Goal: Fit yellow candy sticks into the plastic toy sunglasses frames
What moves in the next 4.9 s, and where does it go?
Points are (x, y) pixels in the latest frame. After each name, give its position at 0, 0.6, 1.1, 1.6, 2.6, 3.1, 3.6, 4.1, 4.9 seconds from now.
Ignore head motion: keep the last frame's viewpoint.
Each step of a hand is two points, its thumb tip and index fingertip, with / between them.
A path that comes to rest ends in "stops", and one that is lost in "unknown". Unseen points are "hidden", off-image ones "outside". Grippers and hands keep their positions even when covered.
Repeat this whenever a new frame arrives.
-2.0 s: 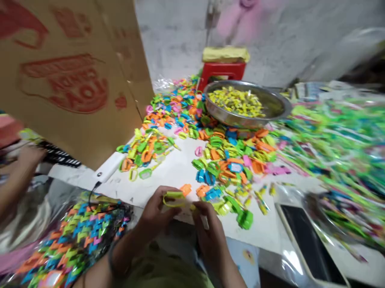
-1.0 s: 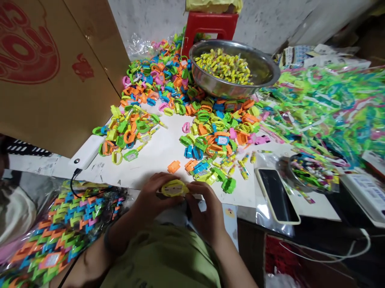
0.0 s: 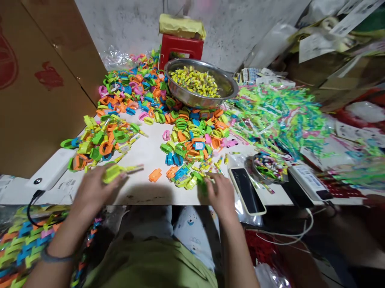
orange plastic toy frame: (155, 175) (157, 178) (161, 191) (159, 194) hidden hidden hidden hidden hidden
yellow candy stick: hidden (206, 168) (178, 198) (173, 194) hidden hidden hidden hidden hidden
orange plastic toy frame: (172, 172) (172, 172) (172, 172) (172, 172) (172, 172) (166, 185) (162, 192) (162, 201) (159, 207)
yellow candy stick: hidden hidden hidden hidden (220, 173) (176, 206) (178, 200) (173, 201) (171, 207)
left hand: (125, 173)/(117, 166) (161, 182)/(159, 178) (165, 197)/(156, 184) (168, 199)/(161, 188) (166, 173)/(166, 169) (168, 194)/(160, 172) (170, 199)/(169, 183) (174, 208)/(171, 191) (171, 215)/(163, 210)
right hand: (205, 179)/(203, 175) (208, 175)/(205, 171) (177, 200)/(177, 197) (176, 199)/(173, 188) (217, 176)/(221, 177) (176, 207)/(173, 204) (178, 206)/(173, 199) (182, 204)/(173, 194) (169, 211)/(171, 206)

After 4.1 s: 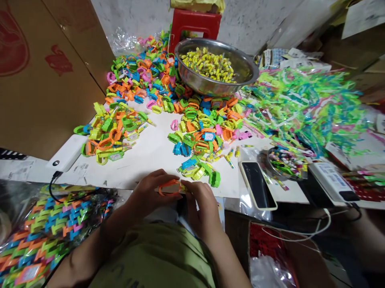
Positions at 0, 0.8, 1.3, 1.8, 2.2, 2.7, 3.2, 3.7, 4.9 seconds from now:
orange plastic toy frame: (169, 188) (166, 194) (164, 197) (146, 173) (134, 158) stops
yellow candy stick: (180, 189) (178, 195) (163, 177) (149, 160) (138, 147) stops
blue plastic toy frame: (189, 164) (189, 164) (189, 164) (189, 164) (186, 162) (182, 172) (180, 175) (178, 180) (169, 182)
yellow candy stick: hidden hidden hidden hidden (214, 158) (192, 174) (191, 181) (192, 184) (183, 184)
left hand: (181, 196)/(179, 180) (178, 203)/(170, 197) (176, 204)/(168, 202) (155, 158)/(153, 150) (184, 165)/(182, 168) (180, 175)/(180, 174) (181, 180)/(179, 182) (174, 180)/(180, 174) (175, 189)/(175, 173)
right hand: (189, 193)/(181, 183) (176, 199)/(178, 194) (173, 203)/(178, 208) (212, 166)/(211, 166) (212, 160)/(212, 158) (186, 174)/(187, 173) (184, 179)/(184, 184) (182, 181)/(182, 185) (189, 187)/(185, 182)

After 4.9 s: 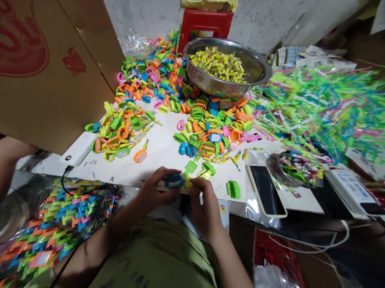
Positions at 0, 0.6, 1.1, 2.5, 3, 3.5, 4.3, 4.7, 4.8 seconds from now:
blue plastic toy frame: (174, 182) (172, 186) (171, 188) (126, 156) stops
yellow candy stick: (188, 184) (184, 185) hidden (136, 147) stops
green plastic toy frame: (191, 166) (191, 166) (191, 166) (188, 178) (184, 186) (180, 197) (171, 196) (174, 191) (176, 194)
yellow candy stick: hidden hidden hidden (208, 169) (203, 180) (194, 193) (183, 196) (182, 195) (185, 193)
left hand: (180, 189)/(180, 173) (180, 195)/(181, 178) (180, 196)/(180, 185) (170, 174)/(173, 181) (175, 181)/(170, 186) (177, 201)/(167, 198) (170, 204)/(168, 197) (172, 198)/(171, 200) (171, 195)/(170, 198)
right hand: (194, 188)/(190, 182) (188, 191)/(186, 188) (186, 195)/(184, 189) (205, 167)/(198, 163) (197, 179)/(197, 189) (186, 195)/(193, 199) (175, 202)/(182, 200) (177, 199)/(175, 195) (180, 197)/(177, 192)

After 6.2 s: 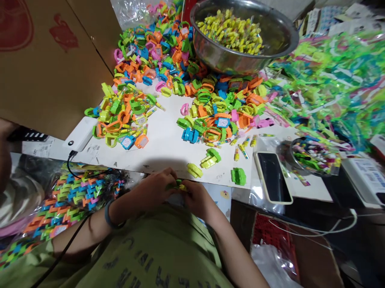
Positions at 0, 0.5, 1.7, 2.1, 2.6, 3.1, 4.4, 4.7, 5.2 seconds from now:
green plastic toy frame: (179, 183) (171, 189) (176, 199) (177, 183) (175, 174) (178, 176) (173, 170) (175, 171) (172, 175)
yellow candy stick: (182, 187) (183, 191) (189, 194) (196, 187) (190, 184) (189, 180) (184, 173) (185, 176) (188, 180)
left hand: (178, 189)/(178, 190) (180, 203)/(174, 195) (178, 194)/(182, 200) (179, 193)/(173, 171) (181, 187)/(171, 166) (184, 186)/(182, 169) (177, 178)/(177, 163) (176, 177)/(178, 173) (182, 181)/(177, 184)
right hand: (183, 191)/(180, 194) (178, 194)/(179, 195) (178, 196)/(179, 199) (192, 190)/(186, 181) (195, 187)/(193, 183) (194, 183)/(190, 178) (188, 175)/(183, 170) (186, 176)/(180, 169) (180, 178)/(179, 178)

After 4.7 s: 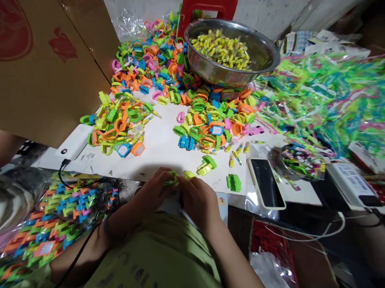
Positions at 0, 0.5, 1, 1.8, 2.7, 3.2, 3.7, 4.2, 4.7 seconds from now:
green plastic toy frame: (172, 179) (169, 184) (171, 179) (111, 160) stops
yellow plastic toy frame: (189, 174) (189, 174) (189, 176) (189, 177) (179, 172) (179, 184) (177, 184) (174, 186) (133, 137)
yellow candy stick: hidden hidden hidden hidden (184, 207) (191, 185) (188, 184) (183, 192) hidden
left hand: (173, 186)/(175, 181) (179, 189)/(174, 193) (176, 183)/(169, 186) (194, 178)/(193, 177) (179, 177)/(180, 164) (188, 193)/(188, 175) (186, 195)/(186, 175) (180, 189)/(179, 180) (183, 160)/(181, 153)
right hand: (183, 184)/(177, 177) (177, 187)/(176, 186) (182, 185)/(183, 173) (227, 162)/(228, 159) (188, 204)/(180, 198) (196, 189)/(193, 183) (195, 188)/(192, 186) (185, 191)/(188, 189) (232, 157)/(232, 157)

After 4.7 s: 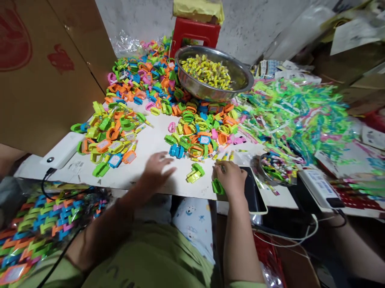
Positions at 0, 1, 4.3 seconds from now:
yellow plastic toy frame: (194, 176) (173, 181) hidden
blue plastic toy frame: (174, 150) (174, 150) (141, 174)
left hand: (173, 168)/(171, 162) (176, 189)/(167, 174) (156, 184)/(152, 168)
right hand: (218, 165)/(218, 165) (191, 193)/(186, 187) unknown

